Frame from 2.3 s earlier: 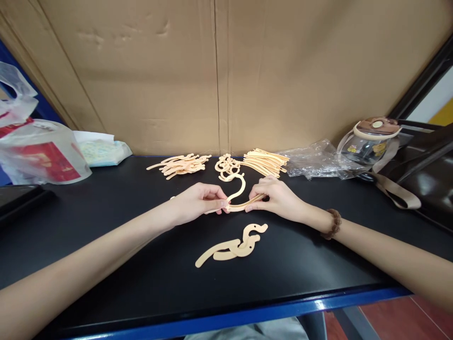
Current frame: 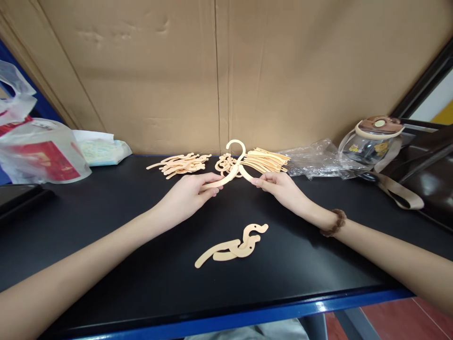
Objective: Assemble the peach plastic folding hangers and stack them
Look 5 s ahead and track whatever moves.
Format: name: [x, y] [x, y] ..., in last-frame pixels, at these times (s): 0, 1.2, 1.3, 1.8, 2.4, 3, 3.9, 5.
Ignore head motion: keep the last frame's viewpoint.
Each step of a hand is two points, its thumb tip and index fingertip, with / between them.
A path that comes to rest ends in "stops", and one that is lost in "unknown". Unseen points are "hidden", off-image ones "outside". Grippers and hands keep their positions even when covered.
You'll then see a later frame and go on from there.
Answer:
peach folding hanger: [236, 170] [247, 186] [247, 190] [246, 193] [240, 188] [237, 188] [238, 187] [248, 188]
left hand: [223, 190]/[227, 183] [205, 186]/[220, 186] [202, 186]/[220, 186] [221, 192]/[220, 190] [223, 192]/[220, 187] [222, 182]/[219, 180] [221, 178]/[218, 184] [226, 180]/[224, 185]
right hand: [251, 179]/[262, 191] [265, 183]/[255, 185] [260, 189]/[258, 188] [265, 183]/[254, 189] [248, 202]/[246, 186] [252, 193]/[248, 193] [253, 191]/[252, 193] [258, 180]/[254, 159]

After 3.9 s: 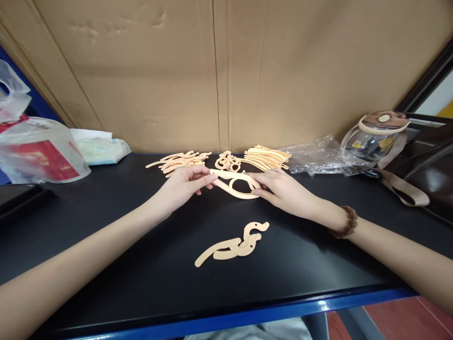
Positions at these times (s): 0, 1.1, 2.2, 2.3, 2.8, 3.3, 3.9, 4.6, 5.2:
peach folding hanger: [238, 185] [249, 186] [242, 190] [246, 193] [251, 181] [272, 185] [275, 182] [262, 191] [264, 192]
peach notched hanger extension: [228, 245] [228, 245] [228, 245] [228, 245] [228, 245] [236, 235] [219, 192] [222, 198] [225, 198]
left hand: [221, 176]/[218, 182] [226, 178]/[224, 182] [228, 179]/[227, 186] [233, 184]/[233, 192] [261, 248]/[249, 222] [249, 242]/[241, 242] [229, 198]/[218, 200] [233, 203]/[216, 206] [235, 206]/[217, 208]
right hand: [254, 189]/[252, 190] [259, 178]/[254, 156] [250, 194]/[252, 182] [244, 206]/[242, 186] [257, 188]/[252, 183] [254, 190]/[250, 188] [253, 191]/[250, 190] [247, 200]/[248, 200] [245, 203]/[249, 201]

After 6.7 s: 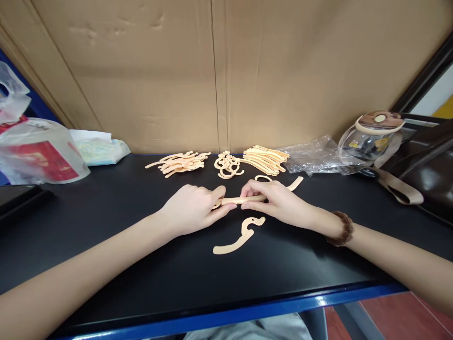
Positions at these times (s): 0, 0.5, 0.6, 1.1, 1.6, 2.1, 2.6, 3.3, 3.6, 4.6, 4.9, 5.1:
peach folding hanger: [258, 194] [245, 191] [245, 191] [245, 191] [245, 197] [248, 196] [238, 198] [215, 204] [200, 213] [186, 199] stops
peach notched hanger extension: [217, 203] [211, 187] [211, 186] [212, 167] [226, 182] hidden hidden hidden hidden [186, 178] [173, 176] [183, 173]
peach notched hanger extension: [243, 237] [243, 237] [243, 237] [243, 237] [243, 237] [243, 237] [243, 237] [243, 238] [265, 217] [260, 199] [258, 202] [258, 204]
left hand: [230, 206]/[213, 207] [217, 189]/[215, 192] [215, 188]/[217, 191] [209, 181]/[218, 189] [229, 203]/[234, 185] [220, 204]/[235, 205] [213, 194]/[226, 198] [206, 187]/[208, 182] [188, 193]/[206, 183] [243, 208]/[238, 212] [241, 202]/[232, 209] [244, 210]/[231, 210]
right hand: [242, 205]/[245, 204] [253, 197]/[255, 189] [255, 195]/[257, 188] [256, 193]/[259, 185] [250, 201]/[247, 168] [248, 202]/[245, 175] [246, 208]/[240, 194] [247, 227]/[241, 211] [261, 203]/[256, 210] [260, 203]/[259, 204] [251, 207]/[256, 206] [252, 199]/[253, 201]

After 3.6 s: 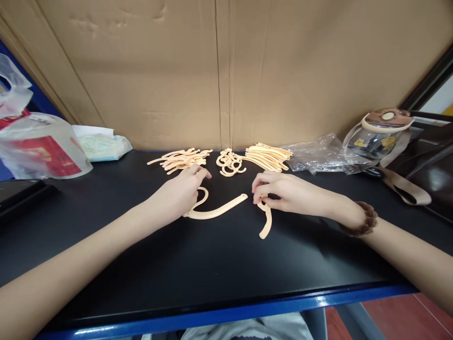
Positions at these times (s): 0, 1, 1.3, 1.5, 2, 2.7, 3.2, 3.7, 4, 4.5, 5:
peach folding hanger: [202, 210] [187, 195] [184, 194] [184, 194] [181, 197] [182, 197] [182, 198] [182, 198] [182, 198] stops
peach notched hanger extension: hidden [188, 174] [175, 172] [184, 169] [193, 174] stops
peach notched hanger extension: [267, 215] [262, 197] [260, 199] [260, 201] [259, 203] [258, 209] [256, 219] [251, 190] [251, 191] [259, 196] [249, 199]
left hand: [190, 189]/[207, 180] [245, 205]/[239, 210] [243, 200]/[234, 207] [246, 208]/[232, 207] [239, 195]/[224, 204] [240, 196]/[226, 203] [241, 196]/[227, 203] [243, 193]/[228, 201] [243, 195]/[230, 203] [245, 200]/[231, 205] [245, 204]/[232, 209]
right hand: [263, 200]/[258, 208] [262, 201]/[261, 202] [253, 205]/[258, 204] [255, 197]/[255, 199] [251, 193]/[255, 195] [250, 202]/[245, 192] [245, 212]/[244, 206] [252, 193]/[250, 194] [249, 194]/[251, 196] [251, 199]/[259, 206] [252, 201]/[257, 208]

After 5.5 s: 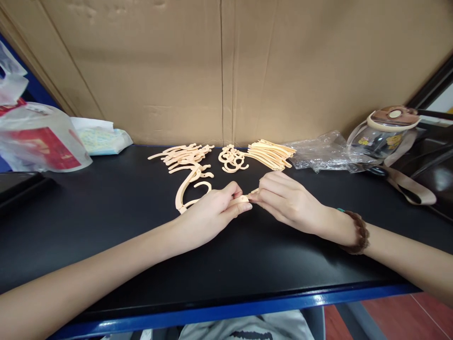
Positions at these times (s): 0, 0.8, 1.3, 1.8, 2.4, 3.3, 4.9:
peach folding hanger: [188, 195] [185, 194] [184, 191] [248, 209] [265, 212] [250, 206] [182, 194]
peach notched hanger extension: [196, 170] [198, 170] [190, 172] [190, 196] [241, 203] hidden hidden
peach notched hanger extension: [253, 197] [257, 172] [259, 173] [264, 177] [265, 186] hidden [157, 207]
left hand: [250, 203]/[235, 208] [246, 196]/[243, 202] [247, 196]/[243, 201] [251, 226]/[261, 194] [239, 223]/[254, 191] [235, 214]/[230, 216] [168, 202]/[190, 187]
right hand: [256, 200]/[257, 207] [251, 196]/[251, 188] [251, 194]/[247, 188] [265, 187]/[264, 177] [269, 187]/[263, 188] [266, 188]/[272, 197] [256, 200]/[246, 184]

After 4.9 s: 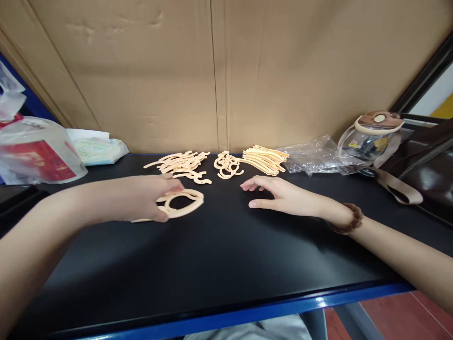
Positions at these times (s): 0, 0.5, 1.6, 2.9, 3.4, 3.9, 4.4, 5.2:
peach folding hanger: [178, 202] [161, 198] [155, 196] stops
peach notched hanger extension: [152, 216] [139, 210] [142, 203] stops
pair of peach hanger extensions: hidden hidden [187, 161] [237, 215] [247, 223] stops
peach hanger hook: hidden hidden hidden hidden hidden [226, 160] [240, 193] [246, 201]
left hand: [164, 211]/[186, 194] [164, 203]/[173, 181] [192, 162]/[193, 161] [224, 203]/[238, 203] [213, 170]/[218, 166] [222, 163]/[217, 165] [238, 206]/[241, 205] [238, 199]/[239, 198]
right hand: [250, 206]/[241, 190] [251, 207]/[242, 195] [249, 210]/[240, 200] [246, 200]/[239, 199] [246, 200]/[240, 200] [248, 192]/[244, 192] [278, 158]/[277, 156] [284, 154]/[279, 156]

